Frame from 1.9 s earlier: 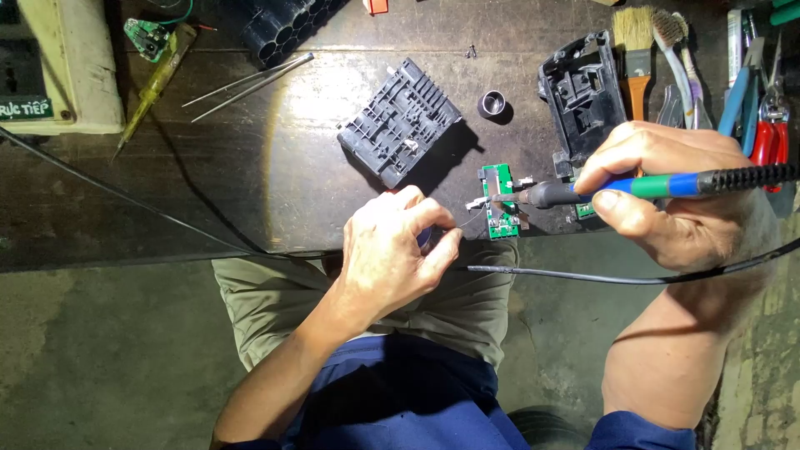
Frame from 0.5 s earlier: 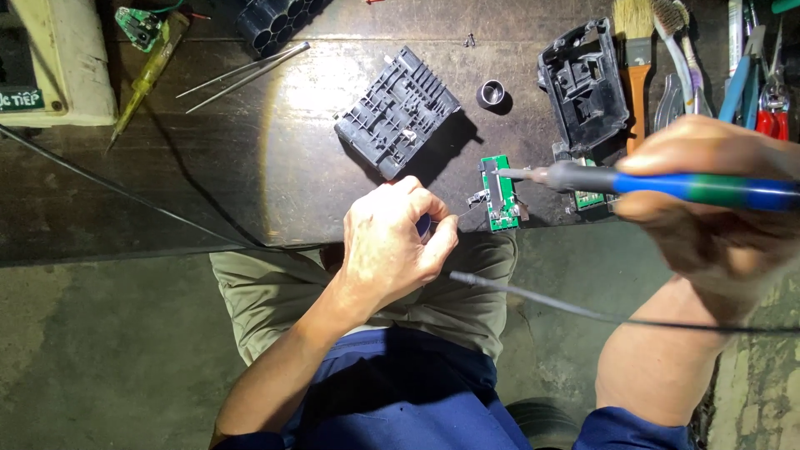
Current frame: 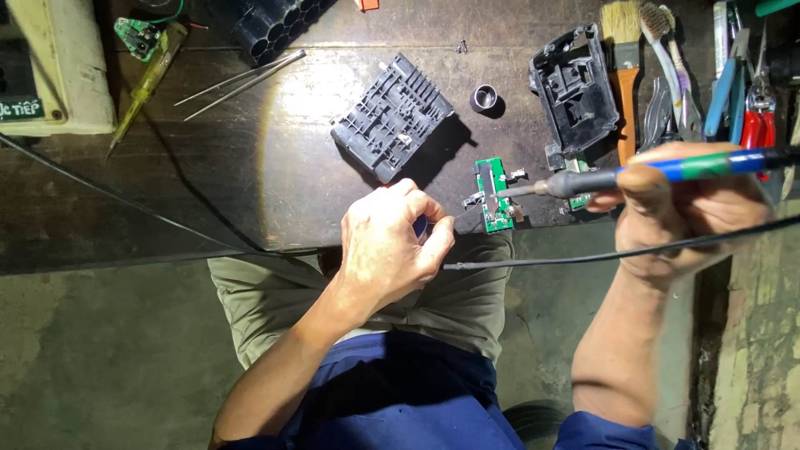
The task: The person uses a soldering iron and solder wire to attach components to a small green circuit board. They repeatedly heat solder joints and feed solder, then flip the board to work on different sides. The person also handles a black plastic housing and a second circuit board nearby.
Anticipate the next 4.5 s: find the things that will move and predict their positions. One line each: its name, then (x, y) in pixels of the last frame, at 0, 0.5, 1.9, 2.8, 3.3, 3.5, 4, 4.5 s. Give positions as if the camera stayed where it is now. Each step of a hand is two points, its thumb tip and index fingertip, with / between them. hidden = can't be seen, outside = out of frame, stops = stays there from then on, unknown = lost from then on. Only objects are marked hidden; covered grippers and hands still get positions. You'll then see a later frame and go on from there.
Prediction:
blue soldering iron with green tape: (644, 174) (619, 163) (608, 163) (606, 165) (608, 166) (611, 171) stops
blue spool of solder wire: (419, 226) (415, 225) (414, 225) (420, 223) (415, 237) (381, 231) (293, 217) (293, 217)
left hand: (443, 218)/(436, 225) (446, 214)/(436, 223) (448, 214)/(438, 223) (454, 211)/(442, 218) (445, 216)/(430, 225) (373, 205)/(363, 217) (477, 218)/(458, 209) (473, 201)/(467, 198)
right hand: (631, 162)/(623, 174) (585, 148)/(593, 166) (570, 149)/(601, 171) (568, 152)/(604, 172) (563, 155)/(601, 172) (576, 167)/(579, 169) (663, 162)/(590, 182) (562, 173)/(589, 170)

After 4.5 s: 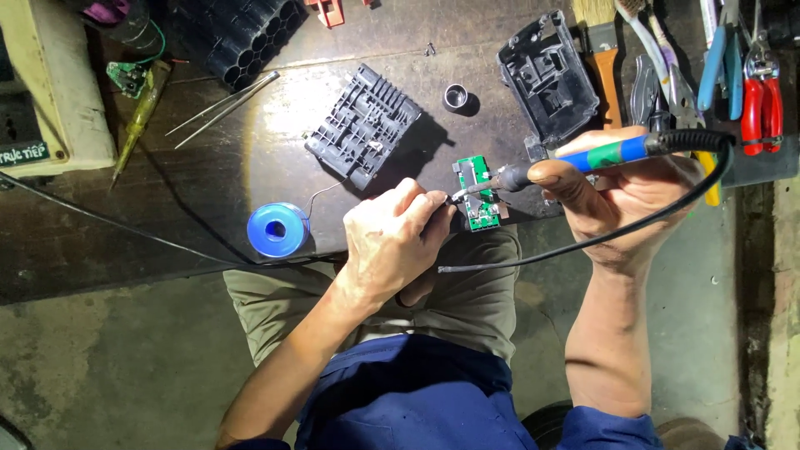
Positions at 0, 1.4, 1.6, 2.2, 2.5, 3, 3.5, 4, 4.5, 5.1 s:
right hand: (528, 166)/(555, 160) (562, 166)/(586, 165) (550, 166)/(576, 165) (542, 162)/(565, 169) (546, 157)/(566, 176) (548, 161)/(568, 168) (547, 164)/(568, 161) (547, 165)/(566, 164) stops

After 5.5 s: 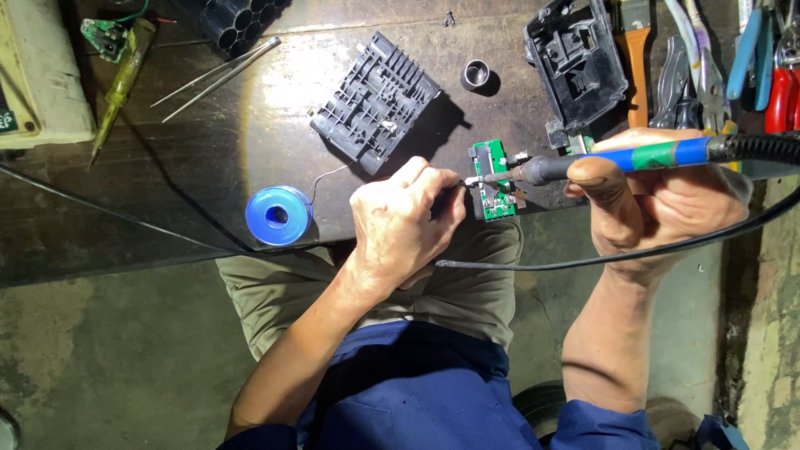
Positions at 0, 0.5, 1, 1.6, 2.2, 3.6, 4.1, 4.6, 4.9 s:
blue soldering iron with green tape: (600, 162) (604, 164) (604, 164) (603, 165) (604, 165) (606, 164) (605, 165) (627, 185) (710, 245)
right hand: (572, 148)/(591, 166) (583, 155)/(599, 165) (576, 152)/(591, 167) (579, 153)/(594, 164) (581, 155)/(595, 167) (580, 152)/(594, 168) (579, 154)/(590, 165) (710, 194)/(683, 219) (773, 308)/(705, 274)

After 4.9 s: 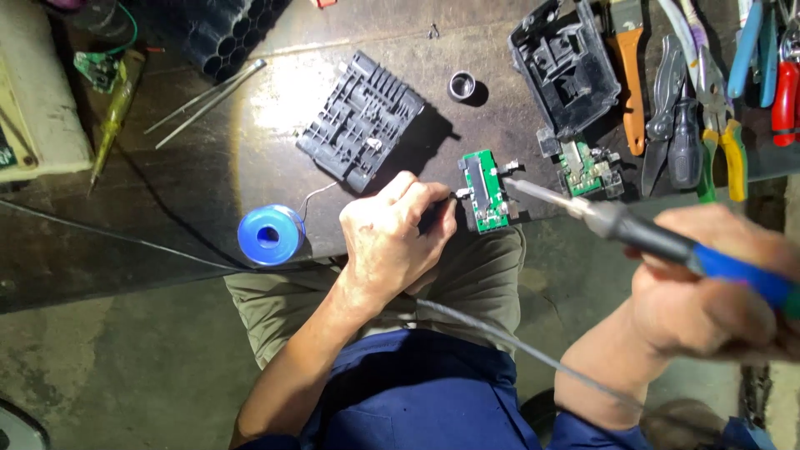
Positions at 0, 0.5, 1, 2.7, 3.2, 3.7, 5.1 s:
blue soldering iron with green tape: (702, 261) (700, 324) (627, 326) (527, 252) (525, 241) (520, 250) (511, 229)
small bright green circuit board: (484, 191) (484, 191) (484, 191) (453, 196) (456, 194) (456, 190) (454, 183)
left hand: (448, 198)/(444, 194) (462, 189)/(460, 185) (472, 187)/(469, 181) (484, 233)/(480, 224) (457, 229)/(433, 217) (439, 220)/(424, 208) (429, 213)/(420, 200)
right hand: (767, 331)/(701, 290) (693, 302)/(726, 316) (615, 295)/(622, 313) (526, 258)/(492, 212) (517, 259)/(495, 206) (505, 250)/(510, 235) (464, 229)/(504, 233)

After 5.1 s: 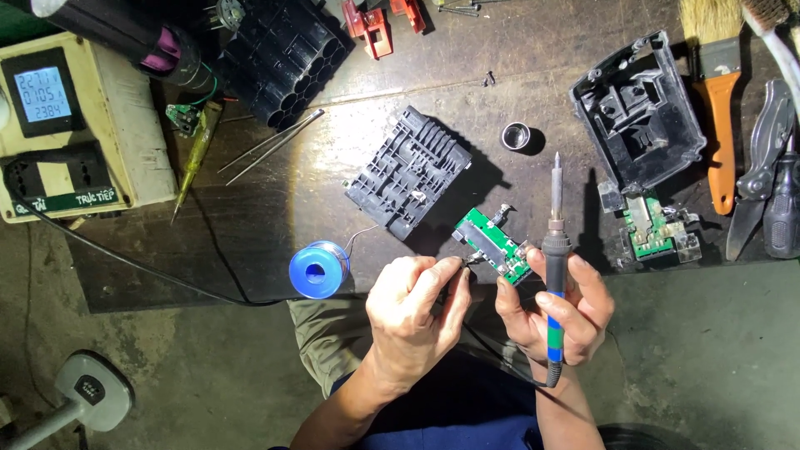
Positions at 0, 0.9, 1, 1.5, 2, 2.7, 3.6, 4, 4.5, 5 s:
blue soldering iron with green tape: (555, 294) (712, 409) (735, 420) (654, 331) (625, 299) (606, 299) (609, 295) (608, 293) (590, 301) (582, 302)
blue spool of solder wire: (319, 270) (336, 274) (344, 281) (388, 321) (402, 298) (412, 287) stops
left hand: (466, 271)/(457, 261) (361, 261)/(326, 232) (354, 255)/(336, 234) (409, 296)/(397, 294) (434, 278)/(418, 285) (442, 271)/(422, 281) (440, 270)/(423, 281) (439, 270)/(422, 280) (438, 271)/(421, 279) (435, 272)/(415, 282)
right hand: (505, 285)/(546, 298) (702, 401)/(727, 394) (709, 419)/(739, 397) (640, 337)/(662, 321) (603, 316)/(659, 274) (591, 307)/(642, 268) (591, 301)/(650, 266) (591, 300)/(646, 266) (570, 321)/(613, 269) (561, 318)/(598, 270)

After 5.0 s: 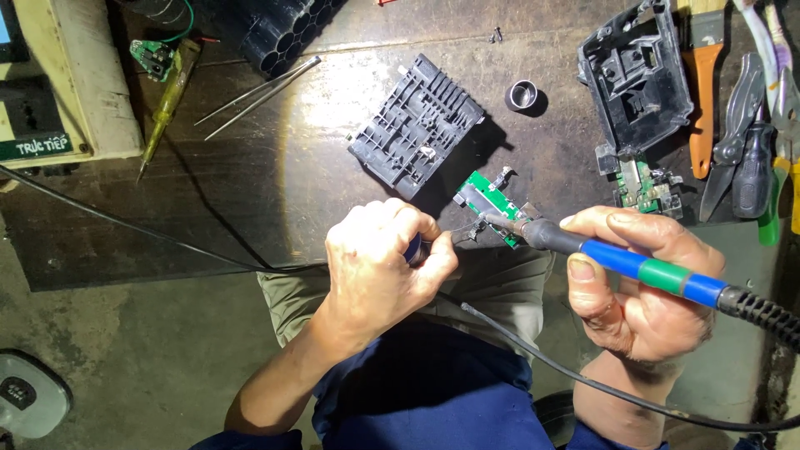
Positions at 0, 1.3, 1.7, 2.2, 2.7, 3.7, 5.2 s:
blue soldering iron with green tape: (595, 251) (623, 255) (606, 249) (605, 242) stops
blue spool of solder wire: (412, 249) (285, 212) stops
left hand: (444, 231)/(425, 241) (487, 236)/(464, 227) (478, 229)/(467, 227) (476, 228)/(465, 226) (471, 227)/(461, 222) stops
right hand: (575, 268)/(610, 220) (607, 265)/(640, 228) (595, 257)/(620, 222) (590, 253)/(624, 216) (591, 252)/(625, 215) (594, 261)/(630, 224) (596, 253)/(649, 221)

